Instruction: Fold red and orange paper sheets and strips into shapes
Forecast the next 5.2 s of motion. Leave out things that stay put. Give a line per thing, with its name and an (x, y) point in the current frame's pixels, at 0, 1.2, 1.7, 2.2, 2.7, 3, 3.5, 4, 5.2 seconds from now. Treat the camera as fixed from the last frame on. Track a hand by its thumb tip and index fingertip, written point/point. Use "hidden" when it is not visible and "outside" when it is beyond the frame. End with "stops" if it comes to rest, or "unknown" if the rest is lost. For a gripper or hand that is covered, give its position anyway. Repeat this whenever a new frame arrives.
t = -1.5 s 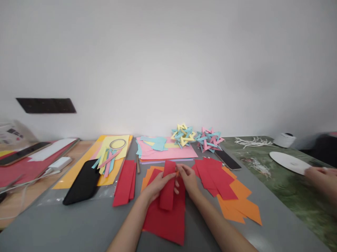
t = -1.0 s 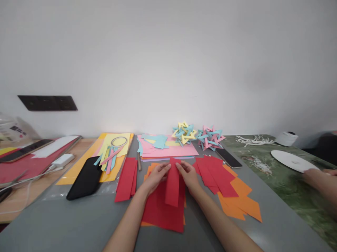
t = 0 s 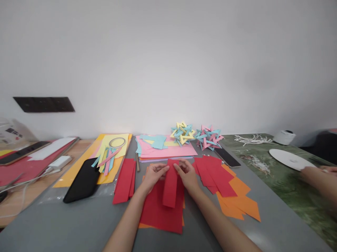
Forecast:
folded red paper strip: (171, 183) (174, 185) (174, 185) (175, 186) (177, 187) (176, 188) (173, 184) (173, 180) (175, 168)
right hand: (176, 166)/(177, 162) (175, 167)/(176, 166) (176, 166)/(175, 167) (176, 167)/(176, 165) (178, 166)/(177, 166) (178, 165)/(176, 166) (174, 168)/(173, 171) (177, 166)/(175, 167) (178, 165)/(175, 167)

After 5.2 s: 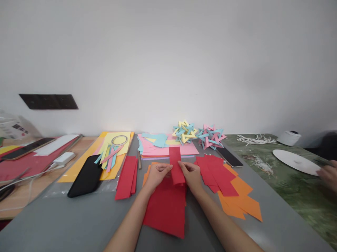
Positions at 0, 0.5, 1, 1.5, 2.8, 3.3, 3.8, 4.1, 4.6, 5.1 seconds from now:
folded red paper strip: (176, 166) (173, 162) (171, 161) (171, 161) (171, 156) (169, 155) (177, 160) (174, 163) (171, 166) (172, 170)
left hand: (172, 166)/(174, 167) (169, 164)/(170, 165) (170, 166)/(169, 166) (172, 168)/(170, 169) (173, 169)/(173, 171) (172, 168)/(171, 169) (175, 173)/(173, 168) (170, 166)/(171, 167) stops

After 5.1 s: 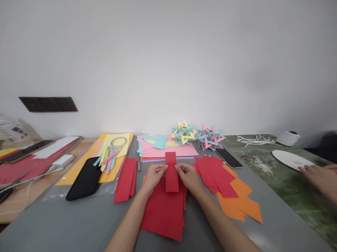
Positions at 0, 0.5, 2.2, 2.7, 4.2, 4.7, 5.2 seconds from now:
folded red paper strip: (172, 172) (172, 179) hidden (120, 182) stops
red paper sheet: (164, 206) (164, 206) (161, 197) (167, 185) (168, 161) (171, 162) (162, 162)
right hand: (177, 167)/(174, 169) (176, 168)/(174, 169) (168, 181)/(169, 175) (183, 163)/(182, 163) (186, 161)/(181, 160) (184, 163)/(183, 156) (170, 175)/(164, 164)

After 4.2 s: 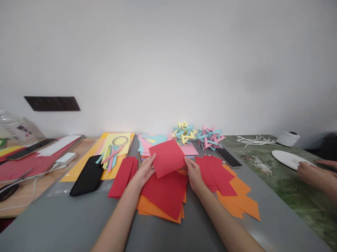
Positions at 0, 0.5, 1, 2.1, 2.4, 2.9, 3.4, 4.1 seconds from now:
red paper sheet: (168, 158) (171, 159) (162, 159) (161, 165) (164, 166) (167, 165) (168, 174) (173, 169)
left hand: (155, 155)/(159, 156) (165, 162)/(164, 156) (168, 171)/(166, 156) (153, 159)/(152, 155) (160, 158)/(161, 157) (165, 155)/(164, 151) (170, 159)/(167, 155) (169, 157)/(173, 156)
right hand: (186, 159)/(181, 158) (183, 161)/(182, 154) (169, 172)/(164, 162) (164, 178)/(166, 179) (169, 172)/(171, 162) (171, 170)/(169, 164) (173, 169)/(171, 164) (177, 166)/(175, 158)

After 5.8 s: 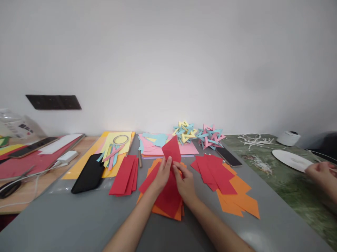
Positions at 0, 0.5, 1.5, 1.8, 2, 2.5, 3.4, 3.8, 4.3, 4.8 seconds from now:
red paper sheet: (173, 156) (175, 159) (170, 163) (168, 161) (163, 168) (164, 169) (170, 179) (168, 175) (172, 168) (172, 170)
left hand: (169, 159)/(170, 155) (175, 159)/(173, 150) (169, 157)/(170, 154) (173, 159)/(169, 152) (165, 153)/(169, 149) (167, 152)/(168, 152) (175, 159)/(175, 166) (168, 151)/(168, 159) (173, 157)/(174, 153) (173, 156)/(173, 158)
right hand: (174, 168)/(170, 162) (177, 164)/(185, 152) (169, 172)/(172, 156) (172, 168)/(173, 156) (169, 170)/(165, 163) (163, 181)/(161, 176) (166, 194)/(171, 198) (164, 185)/(170, 192) (168, 173)/(162, 181) (175, 165)/(174, 163)

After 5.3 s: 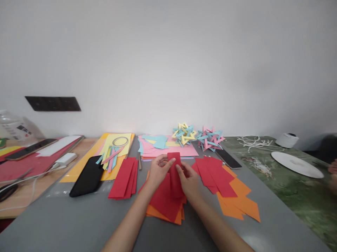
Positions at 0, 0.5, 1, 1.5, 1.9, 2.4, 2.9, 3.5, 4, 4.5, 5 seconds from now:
red paper sheet: (175, 175) (172, 179) (170, 186) (170, 167) (165, 170) (167, 172) (171, 169) (172, 170) (175, 174) (172, 169) (173, 171)
left hand: (174, 161)/(173, 160) (170, 163)/(166, 163) (165, 167)/(164, 167) (168, 148)/(169, 147) (166, 148)/(167, 153) (166, 149)/(169, 154) (166, 146)/(165, 146) (168, 147)/(169, 152) (170, 148)/(167, 147) (171, 145)/(165, 132) (172, 146)/(171, 143)
right hand: (179, 166)/(177, 164) (177, 165)/(174, 162) (175, 167)/(171, 170) (174, 147)/(172, 150) (170, 151)/(172, 154) (173, 150)/(174, 152) (177, 146)/(177, 149) (179, 146)/(178, 152) (181, 145)/(181, 145) (184, 143)/(183, 149) (184, 145)/(182, 148)

